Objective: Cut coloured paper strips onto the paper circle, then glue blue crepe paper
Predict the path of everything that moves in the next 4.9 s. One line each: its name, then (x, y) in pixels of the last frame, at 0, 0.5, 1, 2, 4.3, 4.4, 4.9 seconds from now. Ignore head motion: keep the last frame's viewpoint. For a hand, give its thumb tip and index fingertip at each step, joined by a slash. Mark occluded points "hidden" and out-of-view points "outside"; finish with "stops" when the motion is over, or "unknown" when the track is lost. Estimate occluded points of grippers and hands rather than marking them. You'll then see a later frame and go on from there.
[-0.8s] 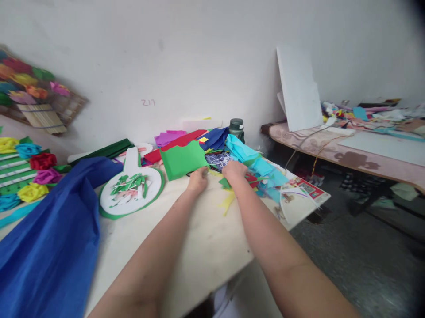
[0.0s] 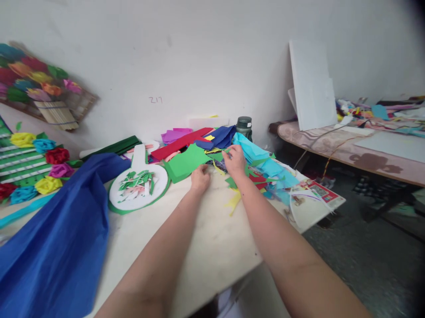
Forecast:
small bunch of green paper scraps: (216, 159) (204, 169) (174, 181) (133, 178) (136, 180) stops
pale yellow paper strip: hidden hidden hidden hidden (210, 186) (206, 187) (145, 176)
left hand: (207, 174)/(209, 167) (202, 161)/(198, 169) (177, 172)/(173, 175) (134, 169)/(129, 174) (110, 166)/(124, 167) (105, 168)/(120, 169) (108, 173)/(124, 174)
right hand: (224, 153)/(224, 155) (209, 161)/(213, 163) (183, 183)/(185, 183) (165, 165)/(164, 170) (203, 186)/(208, 183) (200, 185)/(206, 182) (145, 179)/(152, 178)

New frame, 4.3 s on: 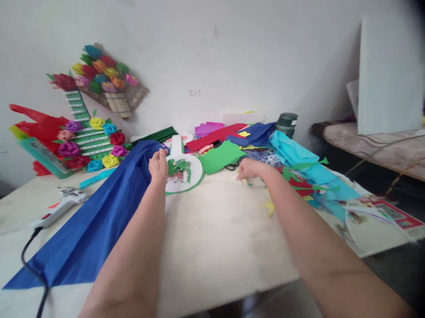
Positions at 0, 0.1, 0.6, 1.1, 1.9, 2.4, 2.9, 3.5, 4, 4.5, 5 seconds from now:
small red crepe paper piece: (300, 185) (300, 185) (300, 185) (300, 185) (300, 185) (291, 184) (263, 180) (257, 167) (250, 167) (241, 172) (238, 168)
pale yellow paper strip: (244, 182) (241, 183) (185, 163) stops
bunch of green paper offcuts: (286, 178) (286, 178) (286, 178) (286, 178) (286, 178) (277, 182) (256, 177) (239, 172) (237, 179) (236, 180) (232, 184)
left hand: (159, 150)/(167, 153) (155, 151)/(164, 154) (155, 156)/(166, 159) (160, 155)/(169, 158) (182, 155)/(183, 155) (274, 191)/(263, 171) (264, 199)/(255, 177) (246, 164)/(237, 159) (240, 167)/(237, 167) (240, 168)/(238, 159) (238, 165)/(234, 162)
right hand: (238, 181)/(242, 179) (235, 179)/(241, 178) (186, 166)/(191, 166) (184, 157)/(186, 157) (233, 172)/(234, 176) (284, 176)/(290, 174) (266, 180)/(267, 175) (254, 159)/(246, 147) (245, 153)/(239, 155) (240, 160)/(237, 158) (242, 149)/(241, 147)

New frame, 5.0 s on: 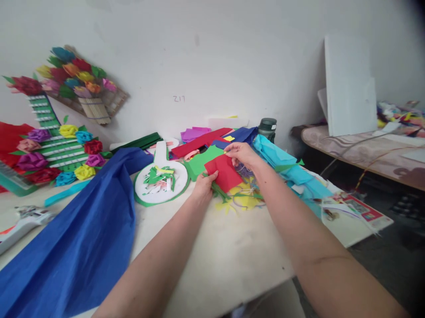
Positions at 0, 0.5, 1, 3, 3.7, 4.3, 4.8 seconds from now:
small red crepe paper piece: (224, 173) (213, 148) (212, 139) stops
bunch of green paper offcuts: (218, 190) (220, 191) (223, 190) hidden (157, 177) (157, 180) (151, 182)
left hand: (222, 171)/(218, 168) (213, 168)/(211, 169) (219, 172)/(208, 162) unknown
right hand: (226, 155)/(225, 153) (225, 140)/(222, 134) (229, 150)/(229, 146) (187, 159)/(187, 166) (161, 161)/(164, 166) (172, 154)/(170, 155) (176, 155)/(174, 152)

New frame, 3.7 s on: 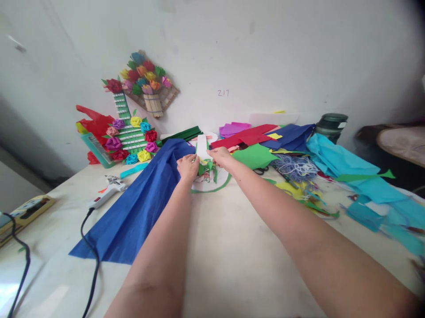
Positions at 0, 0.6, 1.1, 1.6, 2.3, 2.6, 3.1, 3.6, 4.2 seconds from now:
left hand: (198, 157)/(199, 157) (202, 153)/(204, 157) (218, 157)/(213, 164) (219, 162)/(215, 165) (199, 151)/(199, 157) unknown
right hand: (206, 152)/(207, 157) (219, 147)/(216, 147) (224, 148)/(222, 145) (218, 160)/(219, 161) (219, 153)/(223, 160) (214, 159)/(215, 160) (213, 157)/(211, 159) (248, 164)/(250, 166) (270, 166)/(271, 169)

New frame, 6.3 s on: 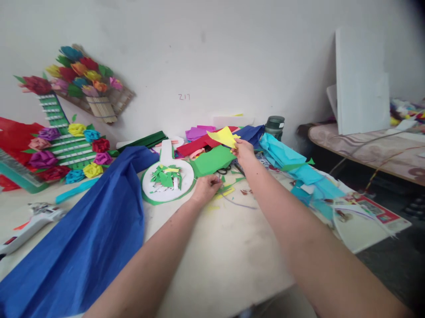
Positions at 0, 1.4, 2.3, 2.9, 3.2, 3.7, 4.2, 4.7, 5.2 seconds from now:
bunch of yellow paper scraps: (222, 191) (176, 173) (162, 174) stops
strand of lavender yarn: (238, 204) (190, 156) (171, 161) (173, 165) (172, 165) (166, 155) (170, 150) (173, 143) (174, 151)
left hand: (222, 184)/(221, 186) (183, 156)/(178, 162) (166, 159)/(161, 168) (165, 159)/(165, 161) (159, 163)/(163, 161) (159, 158)/(165, 158) (170, 164)/(170, 168) (171, 167)/(170, 170) (171, 168)/(171, 169)
right hand: (233, 144)/(234, 139) (200, 154)/(199, 156) (176, 164)/(175, 161) (179, 168)/(179, 169) (178, 165)/(179, 167) (172, 152)/(173, 154) (179, 139)/(180, 143) (184, 128)/(184, 134) (180, 141)/(181, 142)

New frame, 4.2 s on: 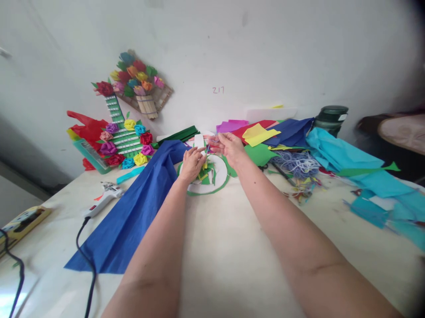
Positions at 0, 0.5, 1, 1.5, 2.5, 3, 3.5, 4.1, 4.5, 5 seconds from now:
strand of lavender yarn: (211, 143) (216, 136) (214, 145) (209, 158) (241, 139) (265, 133) (260, 139) stops
right hand: (218, 133)/(218, 137) (226, 121)/(224, 127) (218, 135)/(219, 136) (211, 161)/(205, 158) (246, 135)/(243, 138) (254, 137)/(252, 137) (218, 158)/(211, 155) (212, 148)/(210, 149) (209, 149)/(207, 151) (212, 155)/(213, 157)

